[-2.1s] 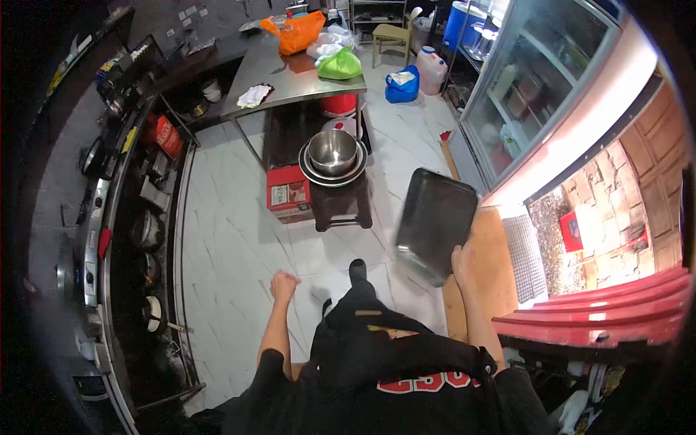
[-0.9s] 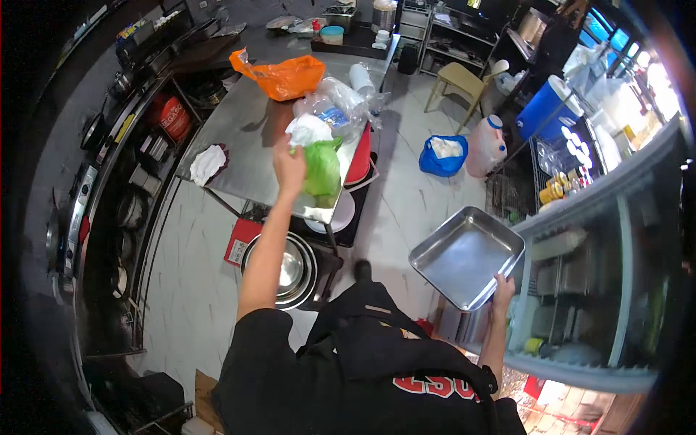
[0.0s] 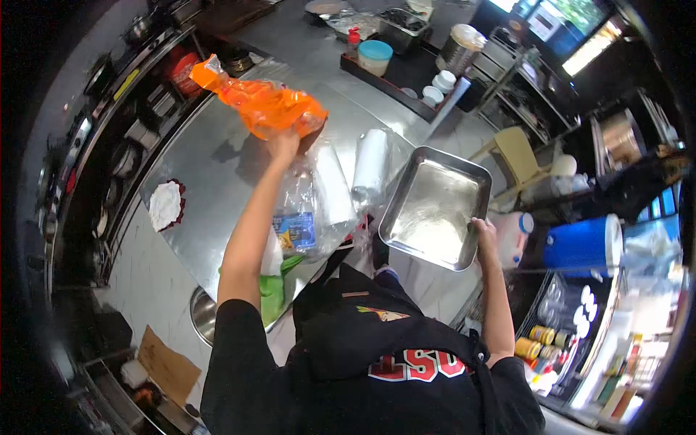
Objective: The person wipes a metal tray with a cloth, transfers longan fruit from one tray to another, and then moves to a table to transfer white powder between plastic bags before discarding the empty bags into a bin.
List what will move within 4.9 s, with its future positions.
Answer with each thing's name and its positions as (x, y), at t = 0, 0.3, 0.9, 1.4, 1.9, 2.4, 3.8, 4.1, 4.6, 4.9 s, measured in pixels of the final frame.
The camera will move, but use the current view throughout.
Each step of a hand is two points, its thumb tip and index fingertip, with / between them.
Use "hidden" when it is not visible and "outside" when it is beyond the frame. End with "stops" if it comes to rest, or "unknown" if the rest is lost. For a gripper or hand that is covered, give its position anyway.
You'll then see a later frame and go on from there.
rectangular metal tray: (436, 208) (421, 176) (391, 145) (420, 145) (429, 151) (335, 210) (267, 243) stops
orange plastic pouch: (274, 108) (296, 67) (303, 64) stops
green plastic bag: (270, 294) (270, 294) (270, 294) (270, 294) (270, 294) (270, 294) (241, 268) (234, 276) (242, 303) (246, 292)
white plastic bag with powder: (272, 252) (272, 252) (272, 252) (272, 252) (272, 252) (216, 189) stops
clear plastic pack with blue label: (294, 223) (294, 223) (289, 210) (266, 161) (266, 133) stops
sleeve of plastic cups: (332, 185) (332, 185) (326, 186) (304, 131) (300, 110) stops
sleeve of plastic cups: (371, 163) (371, 163) (371, 163) (352, 127) (362, 115) stops
left hand: (296, 117)/(285, 116) (327, 72)/(321, 78) (356, 215)/(310, 205) (333, 146)/(295, 133) (313, 164)/(284, 142) (218, 187)/(206, 176) (209, 271)/(208, 273) (182, 298)/(184, 294) (191, 342)/(193, 330) (215, 334)/(201, 316)
right hand: (475, 218)/(472, 217) (458, 175)/(454, 177) (425, 130)/(424, 120) (454, 127)/(452, 118) (461, 138)/(458, 128) (362, 171)/(358, 156) (225, 243)/(222, 238) (236, 212)/(232, 213) (252, 243)/(265, 250) (268, 268)/(262, 266)

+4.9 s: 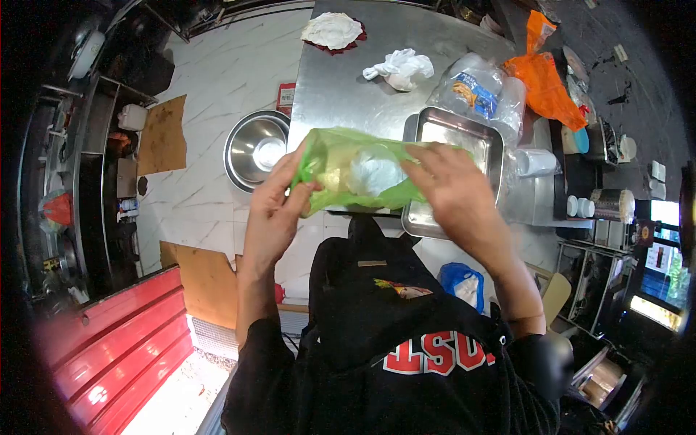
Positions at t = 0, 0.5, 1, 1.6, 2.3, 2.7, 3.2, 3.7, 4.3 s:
green plastic bag: (357, 171) (356, 178) (354, 176) (387, 168) (369, 179) (370, 180) (371, 168) (388, 175) (375, 181)
crumpled white plastic bag: (376, 172) (374, 176) (415, 159) (511, 139) (528, 182) (549, 192) (537, 192) (539, 200) (539, 200)
left hand: (305, 174)/(309, 144) (316, 184)/(313, 127) (323, 200)/(334, 128) (316, 171)/(347, 123) (349, 161)/(347, 159) (341, 158)/(347, 153) (347, 134)/(364, 109) (377, 153)/(372, 136) (389, 71)/(377, 47)
right hand: (427, 186)/(421, 178) (392, 183)/(380, 168) (449, 163)/(447, 145) (532, 149)/(512, 128) (531, 200)/(524, 183) (551, 214)/(546, 199) (530, 205)/(538, 199) (550, 217)/(541, 220) (544, 199)/(549, 204)

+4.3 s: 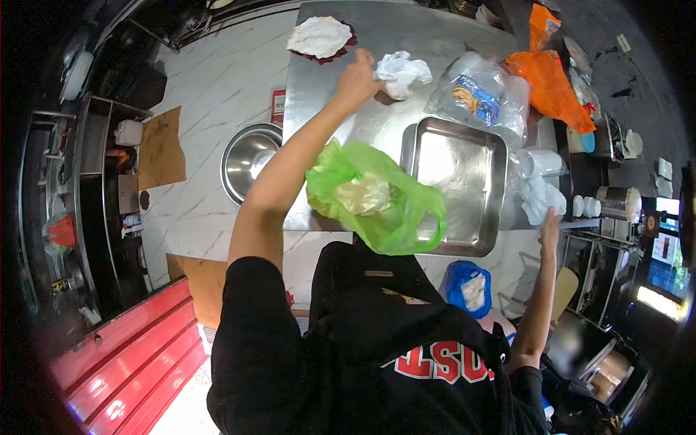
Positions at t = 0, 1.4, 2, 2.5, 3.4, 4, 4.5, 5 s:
green plastic bag: (373, 199) (373, 199) (373, 199) (373, 199) (352, 149) (354, 97) (343, 104) (316, 120)
white plastic bag with powder: (400, 74) (376, 112) (379, 101) (372, 66) (423, 49) (468, 121) (500, 245) (358, 186)
left hand: (382, 80)/(367, 55) (355, 90)/(336, 65) (370, 69)/(350, 45) (352, 29)/outside (325, 82)/(333, 71) (365, 36)/(349, 11) (334, 129)/(313, 78) (236, 106)/(256, 99)
right hand: (550, 206)/(554, 208) (384, 93)/(388, 90) outside outside unknown

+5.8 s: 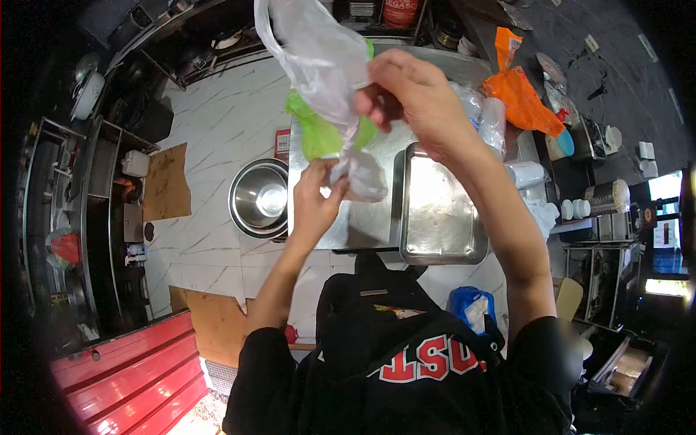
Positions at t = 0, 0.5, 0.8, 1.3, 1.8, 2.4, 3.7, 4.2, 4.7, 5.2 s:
white plastic bag with powder: (350, 152) (353, 194) (360, 200) (355, 169) (348, 175) (361, 201) (339, 185) (346, 180) (338, 180) (338, 180)
left hand: (347, 177)/(334, 159) (339, 196)/(340, 182) (344, 201)/(345, 182) (346, 165)/(340, 157) (299, 180)/(316, 169) (309, 200)/(310, 191) (313, 188)/(307, 179) (314, 200)/(304, 153) (414, 166)/(394, 126) (277, 309)/(259, 307)
right hand: (376, 64)/(366, 81) (364, 180)/(370, 161) (374, 176)/(383, 168) (363, 154)/(360, 149) (394, 155)/(381, 150) (405, 174)/(391, 163) (386, 169)/(376, 161) (387, 191)/(375, 145) (385, 187)/(356, 140) (315, 176)/(290, 151)

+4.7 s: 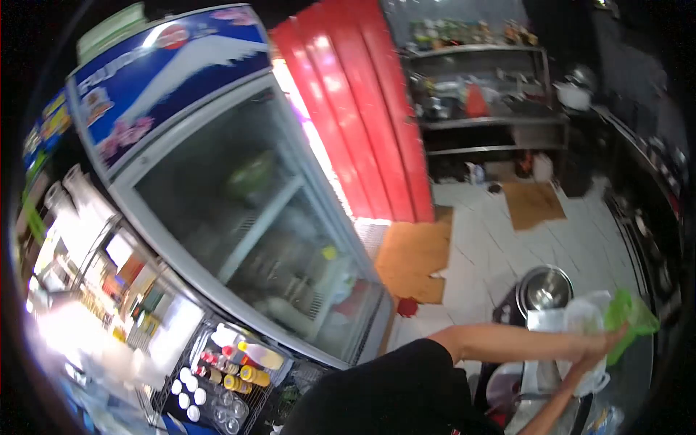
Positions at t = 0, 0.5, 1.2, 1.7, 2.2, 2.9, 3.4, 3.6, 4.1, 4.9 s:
left hand: (603, 373)/(625, 350) (532, 293)/(537, 281) (574, 320)/(578, 316) (567, 370)/(581, 363) (473, 220)/(484, 233) (464, 220)/(464, 221) (556, 195)/(555, 196) (592, 197)/(591, 198) (678, 238)/(680, 237) unknown
right hand: (614, 335)/(628, 318) (611, 305)/(616, 292) (625, 339)/(633, 330) (625, 372)/(635, 370) (524, 276)/(533, 278) (559, 254)/(563, 258) (586, 257)/(591, 265) (600, 239)/(603, 247) (638, 257)/(639, 264) unknown

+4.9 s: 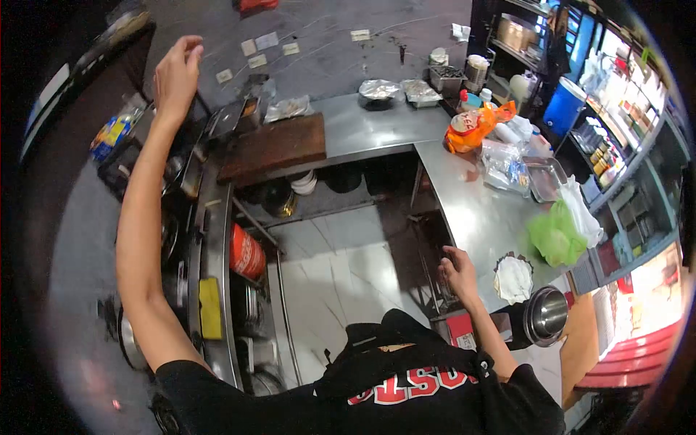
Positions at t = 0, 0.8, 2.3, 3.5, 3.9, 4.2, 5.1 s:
clear plastic glove: hidden hidden (366, 2) (361, 7) outside outside outside
left hand: (200, 43)/(199, 35) outside outside outside outside outside outside
right hand: (446, 257)/(446, 247) (452, 89)/(453, 83) (368, 0)/(367, 1) outside outside outside outside

